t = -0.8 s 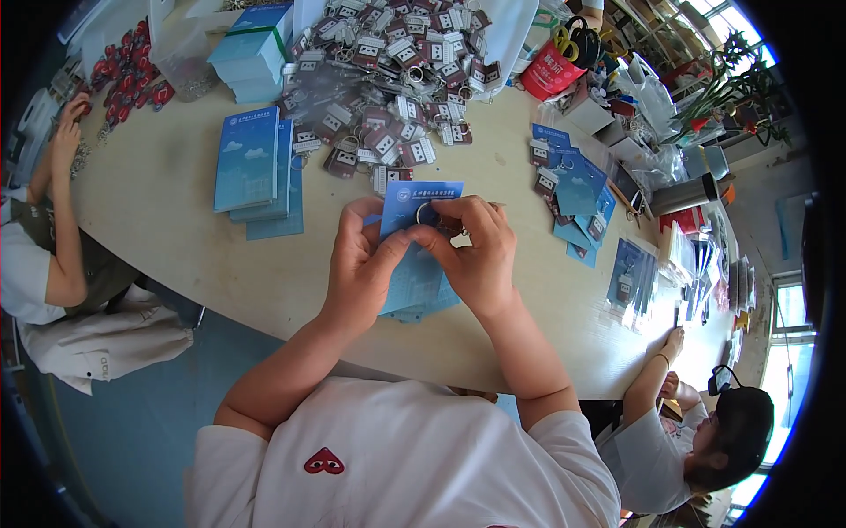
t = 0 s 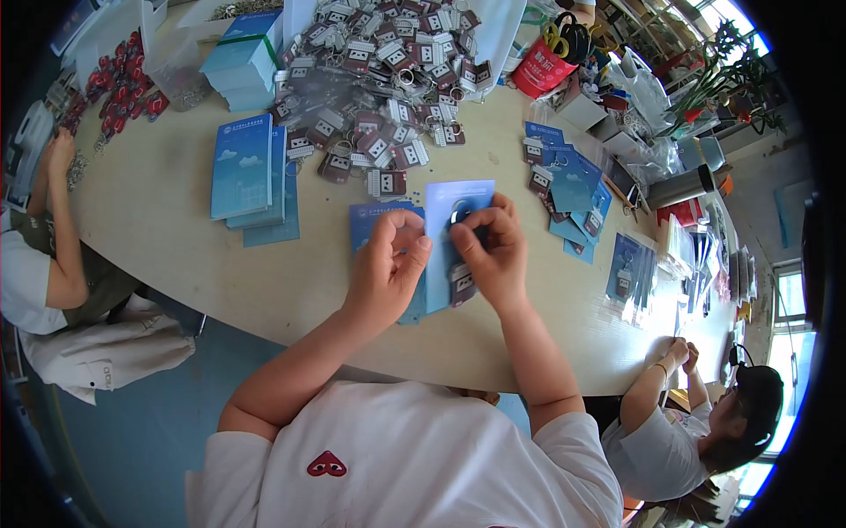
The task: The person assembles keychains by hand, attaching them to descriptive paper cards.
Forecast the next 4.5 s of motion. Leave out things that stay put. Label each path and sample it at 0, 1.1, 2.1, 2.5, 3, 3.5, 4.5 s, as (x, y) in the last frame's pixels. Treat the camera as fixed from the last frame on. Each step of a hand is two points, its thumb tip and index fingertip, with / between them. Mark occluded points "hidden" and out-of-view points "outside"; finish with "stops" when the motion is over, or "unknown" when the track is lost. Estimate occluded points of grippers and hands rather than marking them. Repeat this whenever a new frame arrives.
blue paper card: (453, 242) (545, 185) (545, 185) (545, 185) (545, 185) hidden hidden
brown cassette keychain: (461, 279) (529, 184) stops
blue paper card: (374, 246) (371, 250) (391, 235) (400, 235) (439, 227) (556, 180) (556, 180)
brown cassette keychain: hidden (441, 130) (415, 200) (435, 224) (470, 215) (571, 185) (571, 185)
blue paper card: hidden hidden hidden hidden (398, 271) (386, 260) (381, 245)
left hand: (420, 240)/(412, 224) (361, 217)/(365, 201) (380, 206)/(381, 191) (382, 207)/(385, 190) (396, 214)/(384, 190) (386, 247)/(352, 216) (365, 195)/(360, 215)
right hand: (460, 225)/(471, 220) (448, 143)/(449, 132) (409, 210)/(417, 185) (400, 224)/(417, 202) (449, 209)/(464, 207) (474, 142)/(474, 134) (448, 196)/(445, 189)

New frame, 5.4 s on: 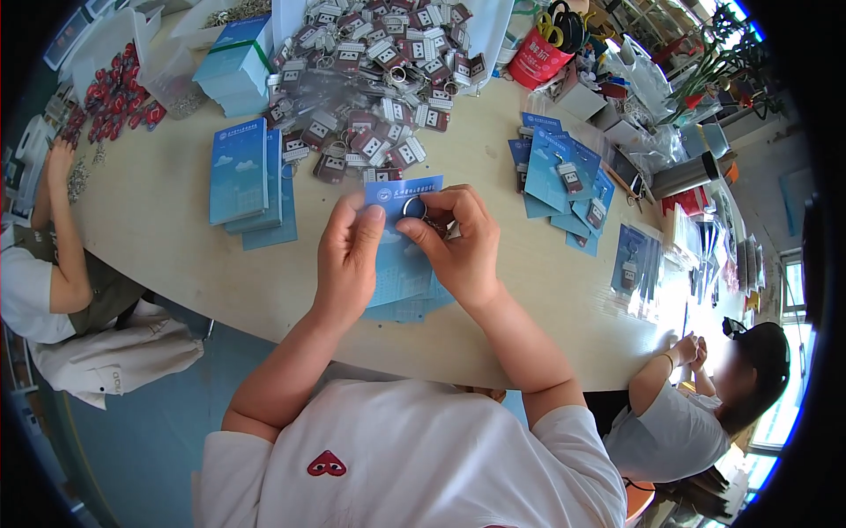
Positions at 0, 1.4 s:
blue paper card: (402, 243) (537, 184)
brown cassette keychain: (439, 224) (528, 198)
left hand: (374, 207)/(387, 200) (390, 243)/(362, 202)
right hand: (400, 224)/(423, 203) (541, 176)/(550, 183)

